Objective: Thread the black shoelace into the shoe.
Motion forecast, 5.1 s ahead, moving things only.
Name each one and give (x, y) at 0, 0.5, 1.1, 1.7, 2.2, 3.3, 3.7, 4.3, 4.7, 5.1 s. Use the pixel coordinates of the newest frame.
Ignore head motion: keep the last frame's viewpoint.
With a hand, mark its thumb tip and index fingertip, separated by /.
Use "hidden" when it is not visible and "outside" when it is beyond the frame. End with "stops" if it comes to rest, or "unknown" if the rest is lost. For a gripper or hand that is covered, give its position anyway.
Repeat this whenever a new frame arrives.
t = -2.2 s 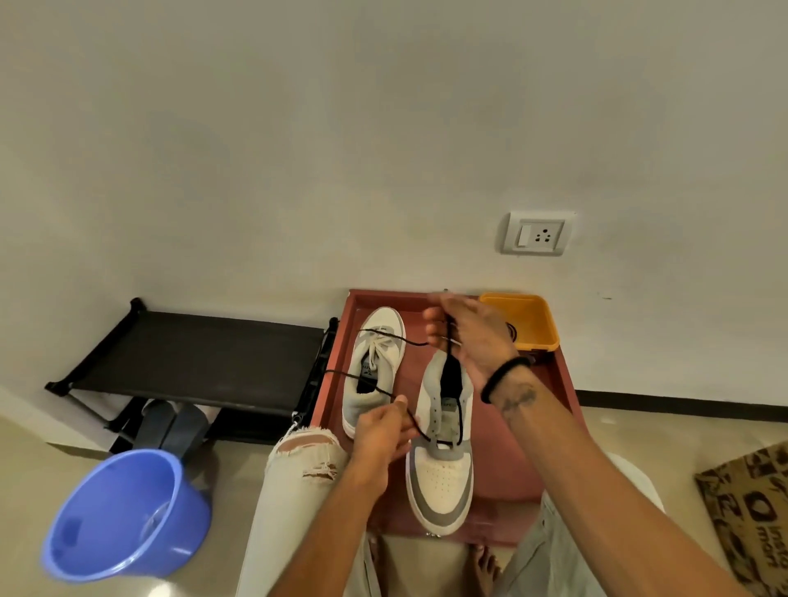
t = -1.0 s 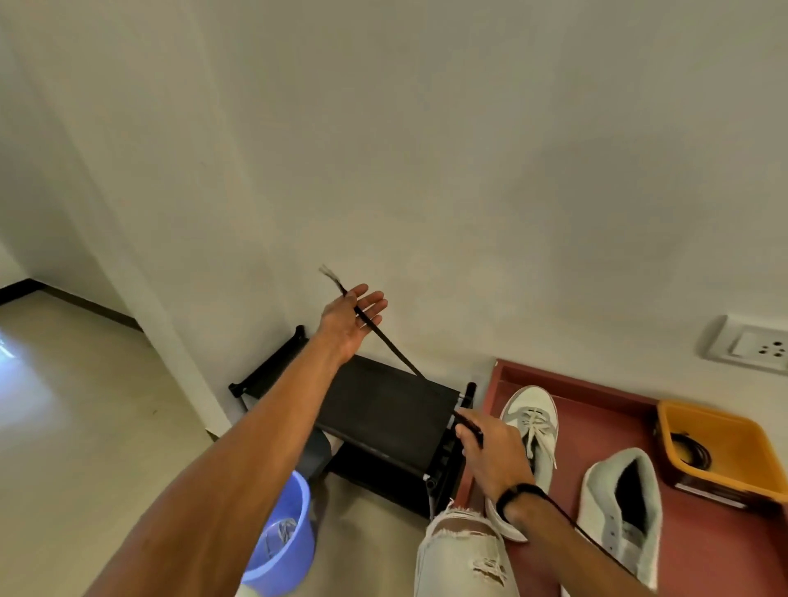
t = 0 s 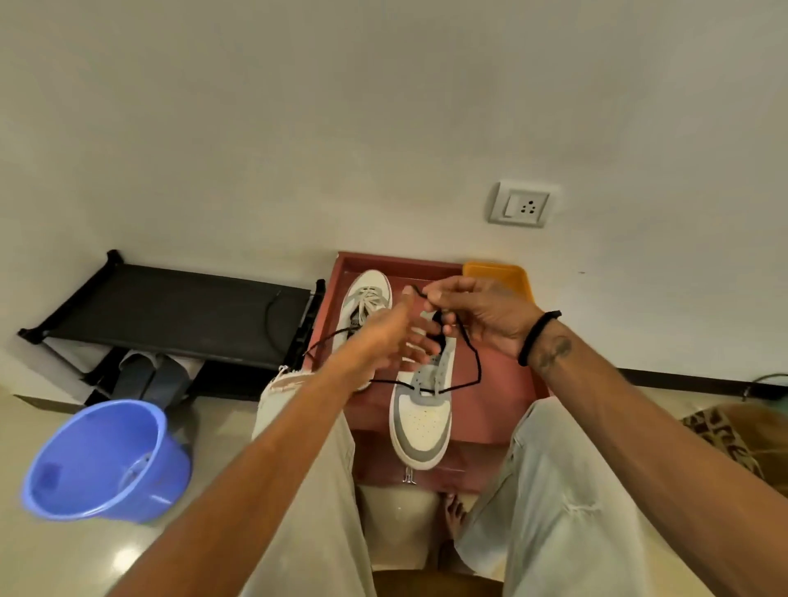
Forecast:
black shoelace: (431, 351) (423, 362) (454, 395) (449, 391) (425, 393) stops
left hand: (412, 288)/(438, 336) (375, 280)/(391, 297) (442, 372)/(440, 386) (430, 376)/(405, 379) (420, 387)/(420, 390) (409, 400)/(409, 385) (407, 395)/(410, 385) (407, 396)/(407, 384) (412, 390)/(410, 388) (412, 387)/(414, 392)
right hand: (432, 301)/(425, 298) (451, 323)/(449, 326) (463, 332)/(461, 319) (455, 352)/(450, 345) (432, 390)/(429, 388) (428, 389)/(424, 396) (428, 387)/(423, 400) (425, 391)/(423, 405) (424, 394)/(422, 397) (430, 391)/(424, 395)

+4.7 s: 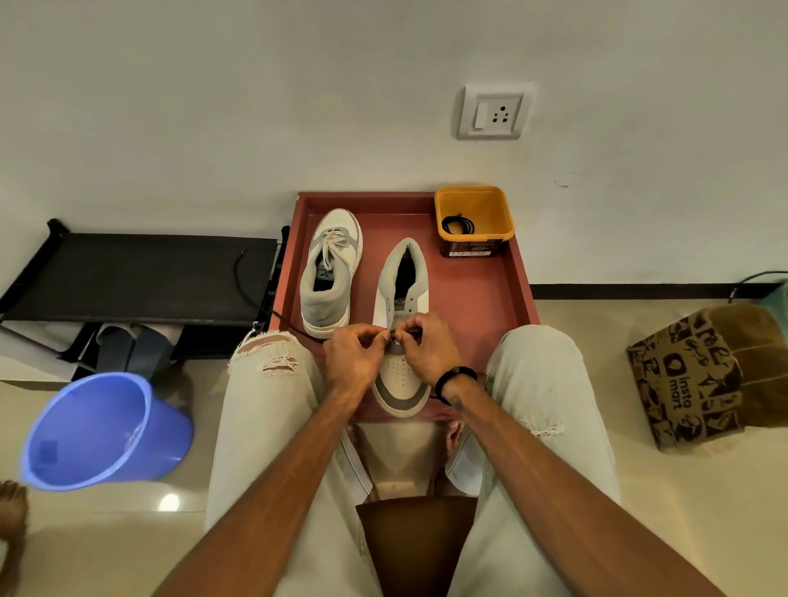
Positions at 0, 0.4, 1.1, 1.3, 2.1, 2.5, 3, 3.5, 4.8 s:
black shoelace: (395, 335) (394, 336) (392, 337) (393, 337) (394, 335) (378, 333) (393, 336) stops
left hand: (385, 331)/(384, 329) (385, 328)/(388, 333) (382, 330)/(387, 332) (382, 328)/(389, 331) (380, 329)/(381, 330) (305, 305)/(314, 301) (381, 335)/(383, 328) (359, 320)/(355, 302) (356, 312)/(349, 309)
right hand: (399, 333)/(397, 337) (404, 330)/(399, 335) (403, 326)/(401, 329) (404, 327)/(401, 329) (397, 332)/(396, 344) (390, 355)/(398, 334) (393, 357)/(408, 327) (394, 359)/(410, 329) (397, 365)/(407, 327)

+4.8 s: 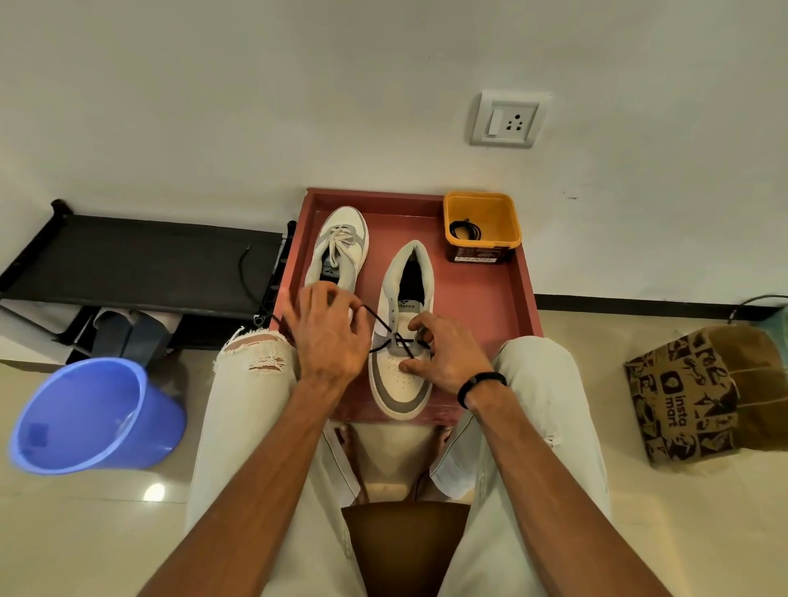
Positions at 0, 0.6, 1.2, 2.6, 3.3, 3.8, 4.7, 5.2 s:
black shoelace: (393, 336) (397, 339) (396, 339) (382, 336) (379, 331) (390, 341) (405, 340) (397, 310)
left hand: (360, 312)/(352, 308) (381, 339)/(379, 331) (378, 338)/(380, 321) (385, 353)/(357, 371) (365, 292)/(398, 316) (389, 308)/(416, 334) (382, 396)/(373, 405) (354, 288)/(367, 281)
right hand: (397, 366)/(410, 329) (398, 368)/(405, 324) (400, 369)/(411, 334) (399, 368)/(410, 333) (396, 329)/(405, 316) (386, 341)/(398, 342) (454, 290)/(455, 282) (402, 312)/(409, 296)

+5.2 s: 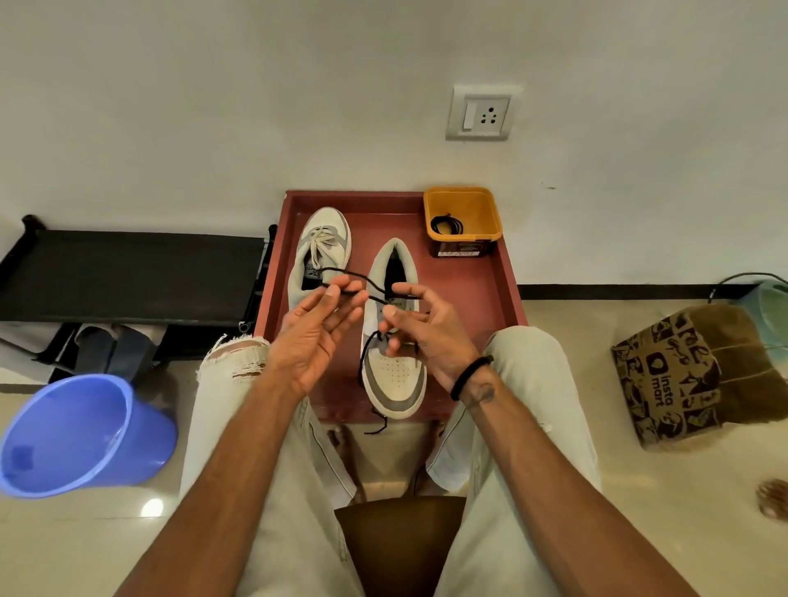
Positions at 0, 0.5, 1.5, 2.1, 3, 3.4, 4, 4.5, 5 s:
black shoelace: (380, 308) (378, 316) (376, 342) (372, 340) (400, 335) (399, 335) (403, 333) stops
left hand: (335, 289)/(349, 281) (356, 300)/(377, 306) (370, 308)/(376, 317) (357, 312)/(362, 305) (401, 326)/(400, 327) stops
right hand: (385, 310)/(392, 294) (391, 305)/(383, 319) (378, 319)/(375, 326) (391, 325)/(408, 338) (413, 337)/(408, 339) (411, 333)/(409, 330) (417, 331)/(409, 333) (429, 316)/(422, 317) (434, 295)/(428, 297)

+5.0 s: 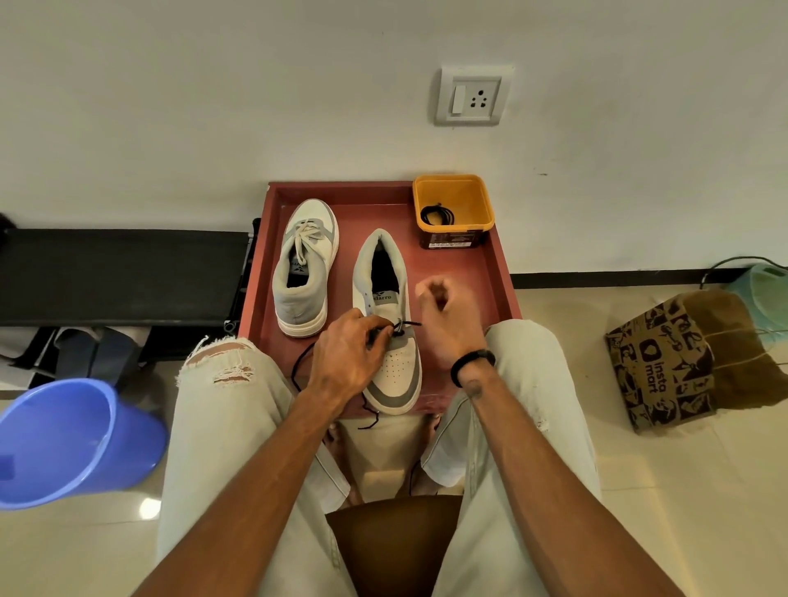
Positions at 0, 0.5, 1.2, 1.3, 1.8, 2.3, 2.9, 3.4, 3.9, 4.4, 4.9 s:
black shoelace: (399, 326) (396, 322) (396, 326) (398, 322) (397, 328) (405, 326) (394, 329) (393, 326) (386, 325) (382, 327) (378, 329)
left hand: (388, 325)/(389, 323) (383, 323)/(383, 321) (383, 326)/(381, 324) (383, 325)/(382, 324) (383, 326)/(381, 325) (382, 325)/(382, 325) (383, 326)/(382, 325) (394, 336)/(382, 320) (381, 331)/(364, 320) (360, 330)/(352, 335) (340, 293)/(334, 298)
right hand: (424, 290)/(418, 292) (419, 303)/(411, 311) (410, 326)/(406, 336) (409, 314)/(404, 319) (408, 311)/(402, 316) (426, 289)/(424, 290) (410, 329)/(405, 336) (417, 317)/(410, 318) (415, 314)/(408, 316) (421, 318)/(411, 318) (410, 288)/(419, 298)

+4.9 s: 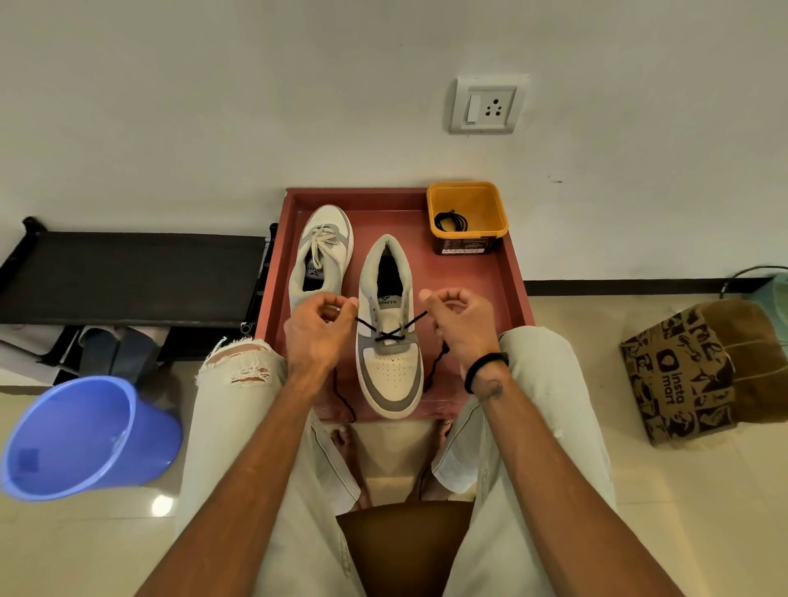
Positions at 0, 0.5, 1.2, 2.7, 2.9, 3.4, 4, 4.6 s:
black shoelace: (392, 334) (392, 333) (389, 334) (384, 314) (399, 327) (386, 316) (394, 325) (392, 330)
left hand: (355, 297)/(348, 302) (341, 290)/(333, 290) (370, 312)/(367, 306) (335, 292)/(319, 278) (394, 320)/(396, 302) (352, 307)/(341, 275) (386, 318)/(382, 297) (385, 321)/(384, 311)
right hand: (423, 294)/(433, 303) (433, 288)/(431, 280) (411, 310)/(418, 308) (424, 298)/(425, 292) (406, 313)/(404, 309) (424, 310)/(418, 303) (420, 316)/(406, 313) (416, 326)/(415, 316)

